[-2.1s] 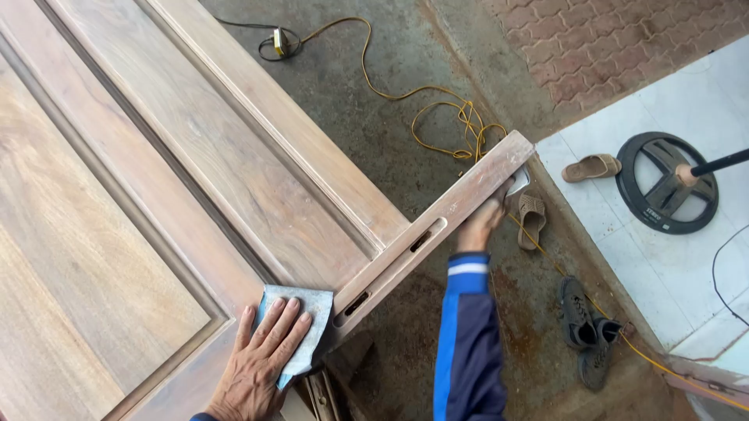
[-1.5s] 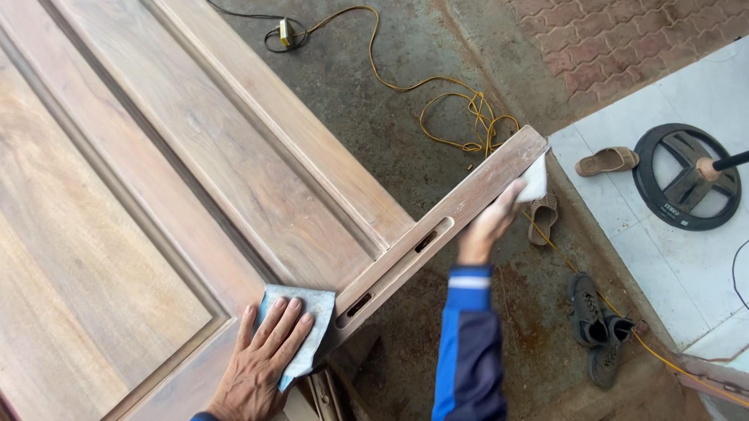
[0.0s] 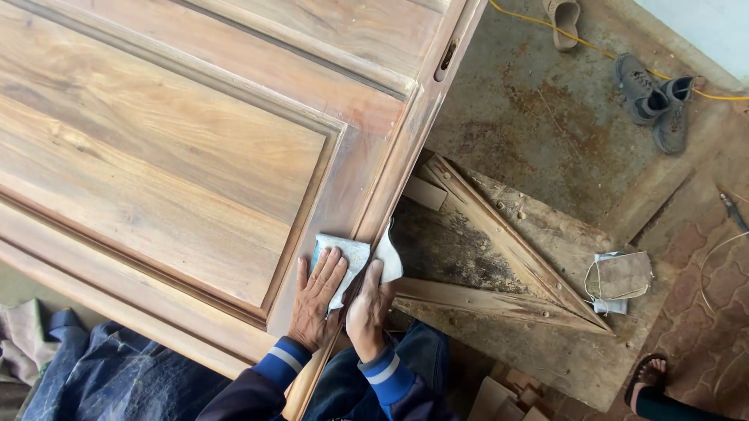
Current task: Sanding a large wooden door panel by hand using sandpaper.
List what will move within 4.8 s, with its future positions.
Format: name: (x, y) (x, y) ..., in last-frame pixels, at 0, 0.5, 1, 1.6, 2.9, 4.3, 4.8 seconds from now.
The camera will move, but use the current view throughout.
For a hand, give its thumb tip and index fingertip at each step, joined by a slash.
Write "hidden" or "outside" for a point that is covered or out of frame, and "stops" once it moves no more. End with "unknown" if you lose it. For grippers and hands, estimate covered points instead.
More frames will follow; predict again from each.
folded gray sandpaper with blue backing: (342, 263) (297, 280) (306, 339) (309, 341) (304, 358) (309, 368) (333, 297)
gray-white sandpaper sheet: (387, 255) (338, 290) (333, 276) (417, 140) (390, 158) (360, 260) (378, 290)
left hand: (345, 299)/(343, 258) (324, 316)/(306, 273) (307, 379)/(305, 325) (307, 359)/(314, 316) (309, 400)/(303, 351) (307, 404)/(302, 355) (334, 340)/(332, 289)
right hand: (380, 262)/(371, 245) (330, 298)/(337, 265) (322, 286)/(309, 265) (408, 158)/(389, 130) (383, 177)/(375, 173) (351, 273)/(332, 262) (367, 301)/(373, 278)

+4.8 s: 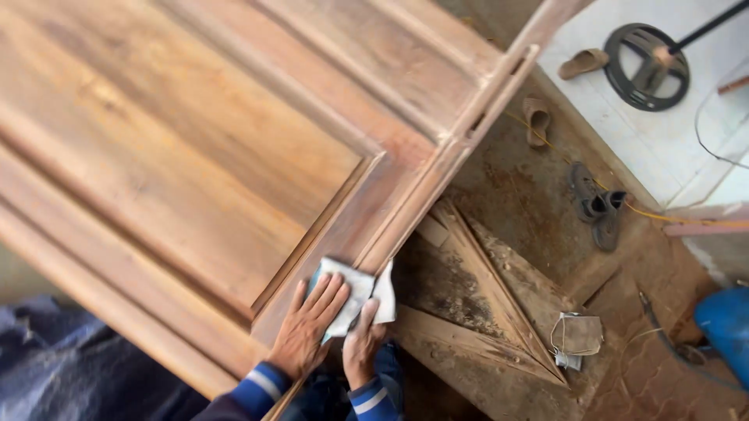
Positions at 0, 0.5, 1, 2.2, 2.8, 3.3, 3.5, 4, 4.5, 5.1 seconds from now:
folded gray sandpaper with blue backing: (343, 292) (343, 289) (331, 297) (338, 301) (355, 274) stops
gray-white sandpaper sheet: (382, 295) (414, 243) (518, 128) (460, 181) (408, 255) (401, 268) (412, 250) (385, 300) (338, 352) (363, 307)
left hand: (335, 336)/(346, 283) (341, 336)/(345, 280) (328, 311)/(332, 291) (339, 334)/(341, 290) (357, 309)/(359, 269) (355, 310)/(356, 269) (354, 309)/(357, 268) (354, 304)/(359, 269) (351, 302)/(356, 265) (346, 313)/(352, 270)
right hand: (372, 302)/(375, 284) (406, 247)/(408, 231) (516, 128)/(507, 135) (450, 188)/(447, 181) (405, 262)/(399, 249) (391, 281)/(388, 262) (404, 258)/(400, 242) (384, 303)/(377, 280) (333, 358)/(339, 337) (354, 316)/(344, 315)

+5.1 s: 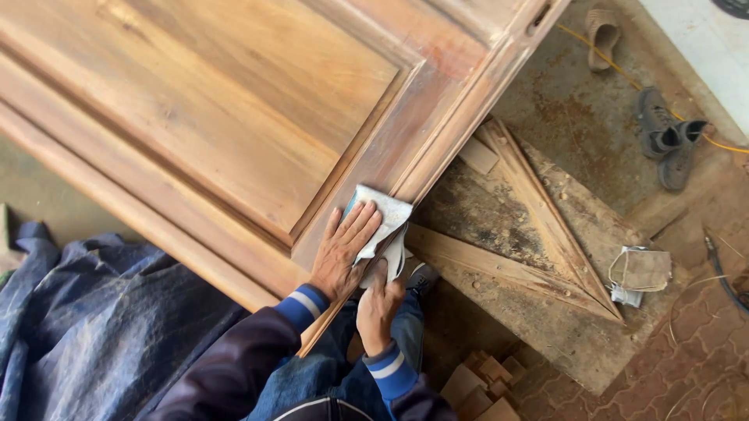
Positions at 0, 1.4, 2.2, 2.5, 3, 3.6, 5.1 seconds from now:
folded gray sandpaper with blue backing: (378, 219) (249, 303) (249, 299) (250, 301) (244, 302) (244, 307) (248, 301)
gray-white sandpaper sheet: (389, 255) (376, 289) (327, 386) (346, 329) (352, 314) (352, 312) (331, 343)
left hand: (370, 259)/(377, 214) (284, 314)/(257, 300) (282, 311)/(256, 293) (284, 315)/(256, 295) (280, 314)/(251, 297) (277, 318)/(249, 299) (282, 310)/(249, 296)
right hand: (379, 264)/(369, 262) (373, 271)/(369, 272) (319, 368)/(307, 371) (346, 318)/(329, 323) (347, 304)/(338, 307) (352, 300)/(354, 299) (333, 323)/(336, 320)

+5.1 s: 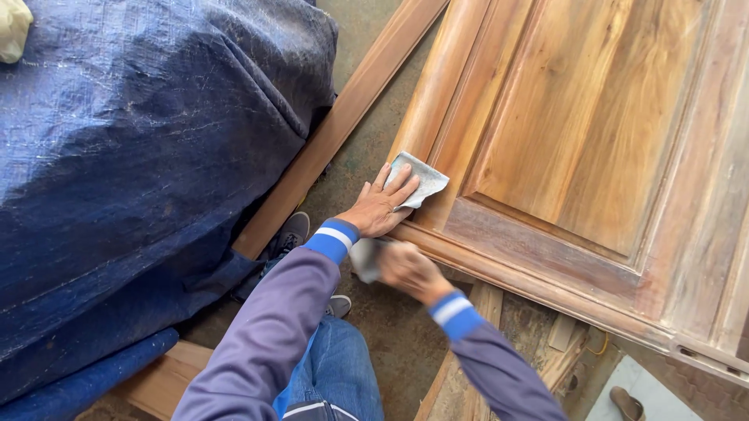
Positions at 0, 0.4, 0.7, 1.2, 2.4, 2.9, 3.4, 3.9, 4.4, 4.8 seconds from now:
folded gray sandpaper with blue backing: (414, 180) (418, 176) (415, 177) (409, 178) (416, 194) (479, 268) (484, 250) (473, 247) (610, 314) (571, 295)
gray-white sandpaper sheet: (367, 258) (442, 282) (343, 254) (400, 268) (371, 254) (448, 305) (539, 331) (556, 348) (667, 375) (658, 353)
left hand: (410, 214)/(417, 180) (413, 211)/(420, 178) (410, 211)/(418, 178) (404, 210)/(413, 179) (400, 220)/(416, 193) (444, 281)/(488, 271) (452, 257)/(496, 254) (437, 253)/(488, 252) (585, 321)/(617, 321) (549, 303)/(579, 300)
right hand: (391, 259)/(397, 263) (451, 279)/(449, 274) (359, 249)/(359, 239) (417, 271)/(417, 269) (382, 262)/(383, 260) (451, 301)/(450, 299) (535, 338)/(518, 323) (559, 342)/(532, 336) (644, 370)/(670, 368) (649, 346)/(645, 343)

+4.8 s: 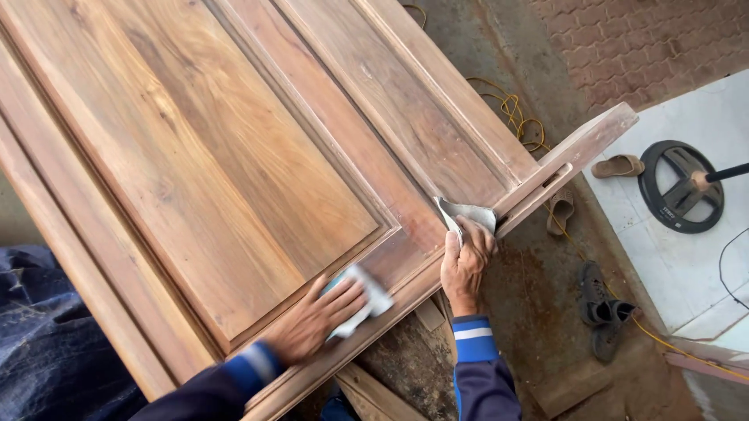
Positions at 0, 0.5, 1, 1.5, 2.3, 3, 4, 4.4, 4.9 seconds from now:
folded gray sandpaper with blue backing: (357, 298) (297, 336) (346, 304) (368, 287) (300, 306) (185, 369) (169, 381) (173, 383) (167, 392)
gray-white sandpaper sheet: (466, 219) (468, 220) (468, 220) (463, 223) (381, 247) (316, 304) (322, 283) (370, 247) (390, 246)
left hand: (350, 335)/(367, 291) (273, 357)/(310, 330) (325, 334)/(352, 301) (347, 327)/(376, 285) (288, 333)/(311, 303) (175, 399)/(191, 357) (163, 412)/(180, 367) (164, 414)/(198, 376) outside/(195, 374)
right hand: (451, 230)/(454, 221) (457, 232)/(461, 222) (453, 231)/(457, 220) (444, 235)/(448, 225) (397, 252)/(383, 243) (306, 318)/(311, 324) (310, 285)/(303, 285) (355, 254)/(354, 244) (370, 255)/(374, 260)

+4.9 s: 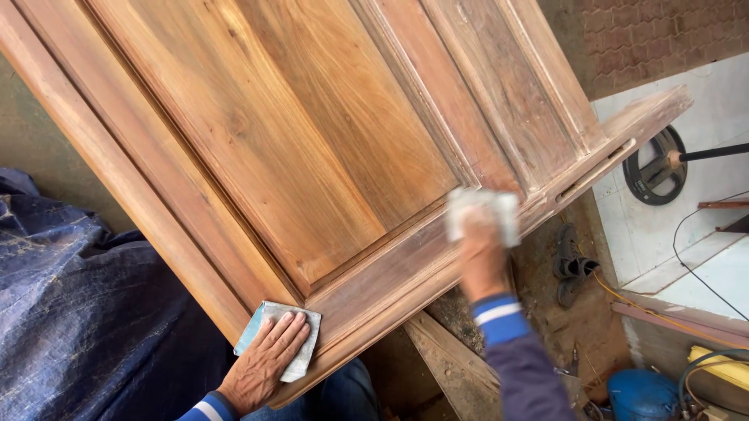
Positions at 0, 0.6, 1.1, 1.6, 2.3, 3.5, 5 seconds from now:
folded gray sandpaper with blue backing: (280, 338) (281, 340) (431, 239) (487, 206) (428, 251) (410, 258) (382, 289)
gray-white sandpaper sheet: (483, 216) (369, 285) (543, 196) (553, 204) stops
left hand: (294, 365)/(307, 323) (285, 364)/(307, 327) (428, 267)/(456, 240) (494, 242)/(514, 204) (427, 271)/(455, 245) (409, 275)/(436, 246) (377, 314)/(411, 290)
right hand: (465, 222)/(461, 226) (351, 308)/(353, 298) (532, 208)/(529, 190) (540, 214)/(540, 196) (538, 220)/(541, 193) (534, 211)/(536, 195) (532, 206)/(534, 195)

